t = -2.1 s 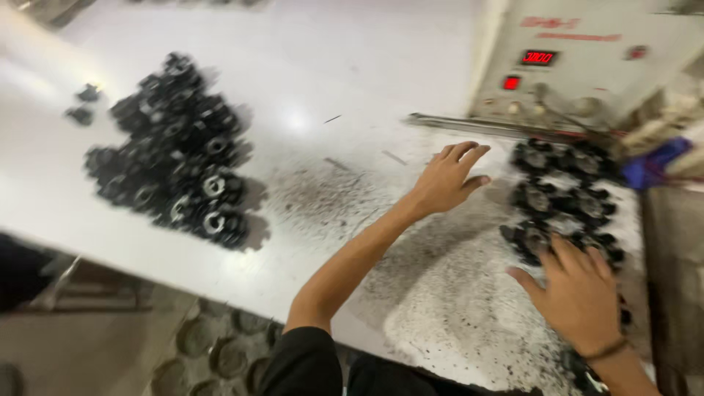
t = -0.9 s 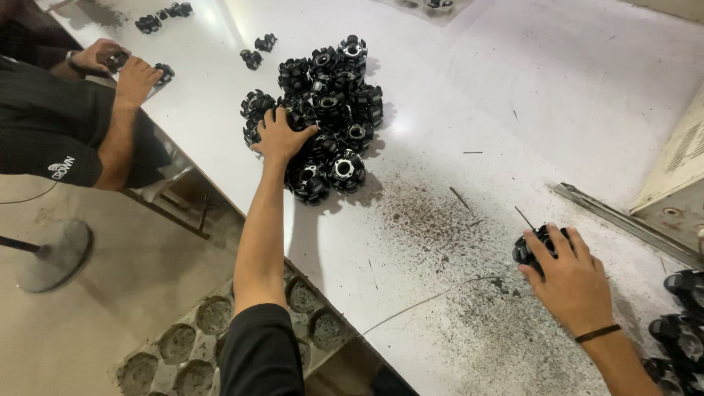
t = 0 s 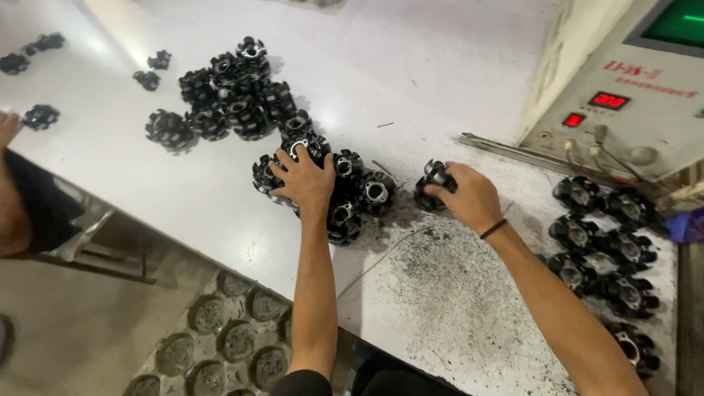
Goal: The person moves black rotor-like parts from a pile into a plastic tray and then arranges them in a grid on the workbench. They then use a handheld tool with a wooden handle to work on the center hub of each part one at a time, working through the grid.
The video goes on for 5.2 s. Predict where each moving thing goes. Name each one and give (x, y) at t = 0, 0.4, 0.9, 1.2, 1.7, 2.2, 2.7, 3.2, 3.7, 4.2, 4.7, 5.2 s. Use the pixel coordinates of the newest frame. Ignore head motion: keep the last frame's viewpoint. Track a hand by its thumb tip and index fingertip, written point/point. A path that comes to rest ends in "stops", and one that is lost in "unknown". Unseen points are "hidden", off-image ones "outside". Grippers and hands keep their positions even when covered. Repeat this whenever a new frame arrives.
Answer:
black rotor part: (438, 178) (535, 308) (559, 324) (562, 323) (569, 332) stops
black rotor part: (375, 191) (391, 194) (411, 197) (510, 374) (540, 386) (547, 385) (563, 384) stops
black rotor part: (429, 197) (429, 197) (429, 197) (429, 197) (429, 197) (429, 197) (429, 197) (429, 197) (478, 228) (484, 212) (516, 207) (534, 185)
black rotor part: hidden hidden hidden (405, 204) (405, 204) (405, 204) (405, 204) (405, 204) (404, 197) (482, 270) (517, 261) (526, 225)
black rotor part: (342, 219) (363, 223) stops
black rotor part: (303, 150) (346, 143) stops
black rotor part: (269, 174) (313, 164) stops
left hand: (331, 159)/(300, 149) (422, 184)/(401, 157) (442, 217)/(435, 202) (481, 359)/(509, 364) (533, 341)/(546, 322) (543, 302)/(556, 285) (546, 258)/(559, 243) (515, 236)/(514, 207) (440, 223)/(423, 202) (461, 290)/(470, 276) (504, 226)/(512, 208) (531, 202)/(538, 183)
right hand: (429, 194)/(450, 177) (494, 309)/(533, 304) (520, 345)/(547, 334) (537, 356)/(552, 332) outside/(536, 379) (514, 395)/outside (546, 347)/(565, 342) (549, 298)/(566, 291) (485, 257)/(492, 241) (489, 239)/(490, 219) (499, 287)/(513, 271) (504, 244)/(524, 237)

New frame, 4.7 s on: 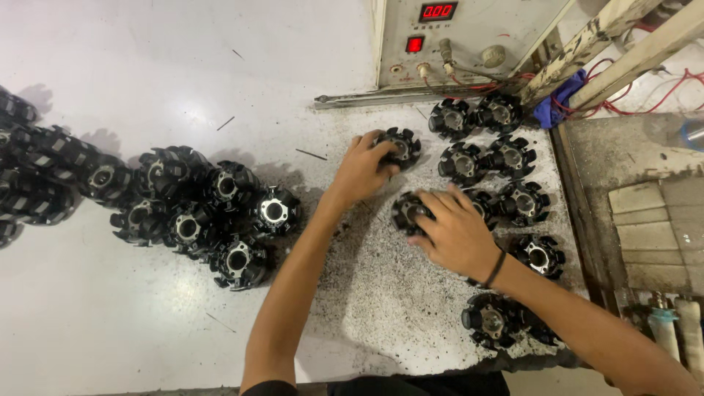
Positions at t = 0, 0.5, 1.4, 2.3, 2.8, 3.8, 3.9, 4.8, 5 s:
black rotor part: (398, 147) (404, 119) stops
black rotor part: (415, 212) (412, 166) stops
black rotor part: (275, 210) (275, 210) (410, 225) (417, 207) stops
black rotor part: hidden hidden (283, 203) (282, 196) (423, 284) (419, 256) (420, 257) (422, 264) (422, 264)
black rotor part: (239, 263) (239, 263) (239, 263) (239, 263) (239, 263) (289, 257) (376, 303) (428, 312) (435, 317)
black rotor part: hidden hidden hidden hidden hidden (235, 259) (235, 259) (240, 255) (320, 251)
left hand: (396, 171)/(395, 149) (409, 137)/(407, 114) (387, 227)/(402, 212) (316, 190)/(281, 180) (392, 279)/(411, 267) (315, 277)/(301, 261) (365, 329)/(370, 302) (279, 255)/(248, 248) (327, 272)/(320, 253)
right hand: (412, 240)/(418, 216) (402, 191)/(417, 174) (420, 212)/(415, 187) (413, 231)/(421, 207) (432, 246)/(422, 220) (419, 281)/(424, 255) (427, 285)/(429, 256) (423, 332)/(430, 295) (383, 295)/(374, 261)

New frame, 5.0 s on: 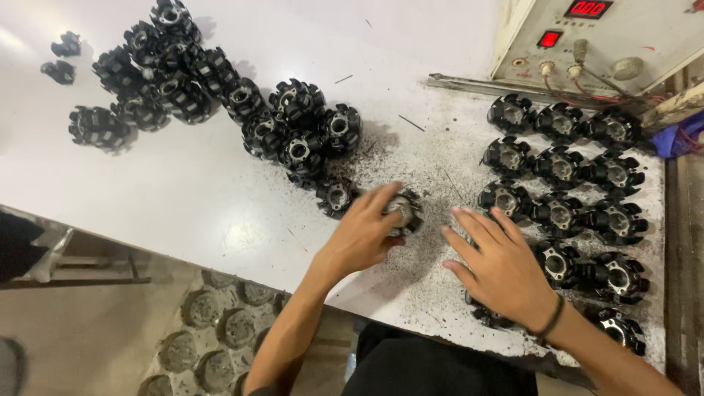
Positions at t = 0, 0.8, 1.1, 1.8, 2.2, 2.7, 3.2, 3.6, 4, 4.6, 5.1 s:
black rotor part: (401, 211) (453, 135) (457, 135) (469, 108) stops
black rotor part: (337, 196) (400, 181) (453, 186) (455, 153) (457, 149) stops
black rotor part: (341, 126) (341, 126) (341, 126) (341, 126) (346, 122) (359, 130) (449, 214) (452, 192) stops
black rotor part: hidden hidden hidden hidden hidden hidden (360, 135) (378, 150) (434, 248) (446, 242) (448, 240)
black rotor part: hidden hidden hidden hidden hidden hidden hidden hidden (365, 144) (440, 306) (440, 291)
left hand: (396, 237)/(396, 218) (407, 208)/(396, 189) (454, 177)/(450, 167) (473, 125)/(476, 104) (368, 133)/(355, 107) (371, 141)/(349, 130) (430, 208)/(426, 175) (391, 174)/(384, 162) (409, 200)/(401, 179) (417, 327)/(432, 302) (415, 242)/(418, 212)
right hand: (450, 268)/(450, 235) (439, 159)/(457, 148) (453, 198)/(463, 181) (438, 177)/(461, 170) (448, 179)/(464, 159) (446, 175)/(461, 159) (457, 205)/(462, 179) (451, 217)/(456, 195) (448, 257)/(448, 226) (460, 279)/(454, 248) (428, 319)/(446, 286)

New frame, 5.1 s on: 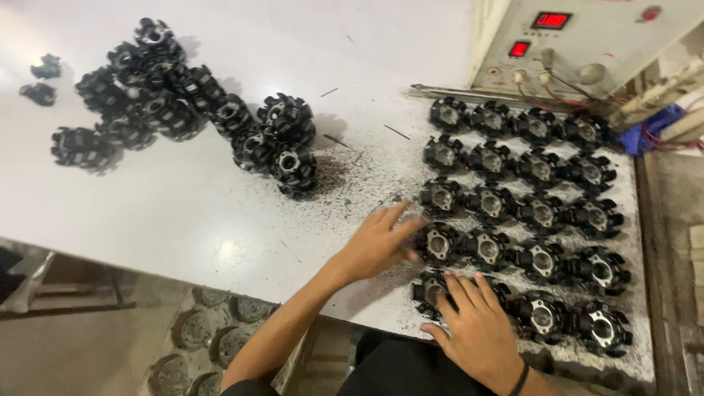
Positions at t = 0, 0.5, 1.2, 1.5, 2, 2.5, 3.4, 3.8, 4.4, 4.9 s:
black rotor part: (292, 168) (357, 169) (405, 123) (408, 126) (407, 112) stops
black rotor part: hidden (299, 174) (382, 173) (402, 181) (402, 155) (402, 155) (400, 150) stops
black rotor part: hidden hidden (300, 184) (300, 184) (300, 184) (300, 184) (302, 179) (386, 212) (391, 195) (394, 192)
black rotor part: (285, 117) (285, 117) (285, 117) (285, 117) (285, 117) (285, 117) (285, 117) (285, 117) (296, 136) (379, 243)
left hand: (406, 247)/(407, 218) (358, 192)/(354, 181) (375, 196)/(375, 180) (402, 157)/(407, 142) (417, 128)/(417, 111) (420, 124)/(422, 101) (326, 198)/(305, 184) (357, 200)/(372, 188) (306, 146)/(289, 118) (376, 267)/(375, 243)
right hand: (423, 323)/(439, 289) (414, 217)/(413, 191) (406, 134)/(413, 133) (403, 202)/(410, 184) (398, 179)/(407, 161) (440, 124)/(448, 121) (407, 174)/(413, 164) (411, 206)/(396, 191) (386, 225)/(404, 203) (404, 219)/(407, 195)

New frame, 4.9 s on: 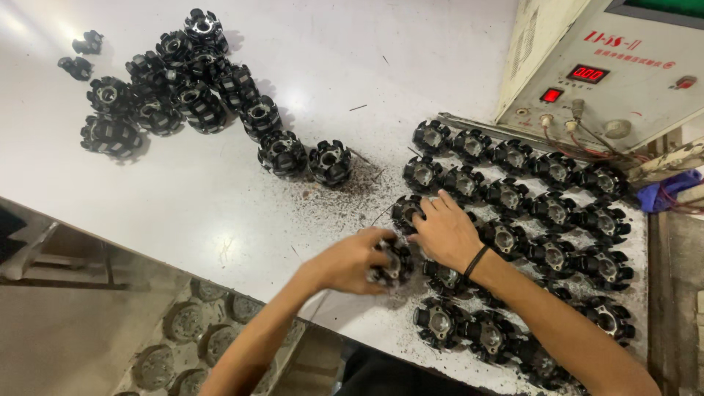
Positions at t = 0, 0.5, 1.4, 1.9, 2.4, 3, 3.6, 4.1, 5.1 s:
black rotor part: (330, 161) (334, 157) (391, 308) stops
black rotor part: hidden hidden (329, 163) (359, 140) (394, 128) stops
black rotor part: hidden hidden hidden (346, 173) (383, 163) stops
black rotor part: (282, 154) (282, 154) (282, 154) (282, 154) (282, 154) (328, 167) (372, 194) stops
black rotor part: hidden hidden hidden hidden hidden (283, 156) (305, 170) (358, 233) (363, 234)
black rotor part: hidden hidden hidden hidden hidden hidden hidden (305, 166) (346, 283)
thin solder wire: (342, 265) (342, 265) (342, 265) (342, 265) (342, 265) (342, 265) (342, 265) (342, 265) (327, 309)
left hand: (383, 284)/(385, 261) (355, 174)/(334, 165) (351, 184)/(310, 140) (364, 190)/(330, 145) (403, 168)/(370, 149) (341, 190)/(334, 177) (327, 198)/(317, 182) (325, 186)/(306, 168) (324, 330)/(320, 313)
right hand: (415, 240)/(421, 218) (399, 286)/(408, 261) (367, 174)/(328, 140) (365, 152)/(365, 138) (402, 151)/(398, 136) (389, 184)/(397, 168) (380, 218)/(387, 202) (370, 261)/(372, 238) (341, 308)/(325, 261)

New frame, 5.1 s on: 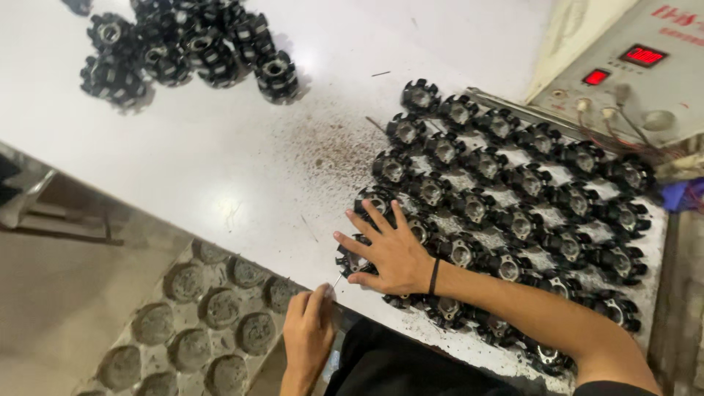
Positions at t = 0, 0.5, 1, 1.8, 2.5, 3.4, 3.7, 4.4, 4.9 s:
black rotor part: (355, 256) (355, 260) (370, 263) stops
thin solder wire: (337, 282) hidden hidden hidden hidden outside outside (617, 373) (605, 385)
right hand: (348, 281)/(334, 233) (334, 286)/(320, 244) (458, 376)/(460, 382) outside outside outside outside outside outside

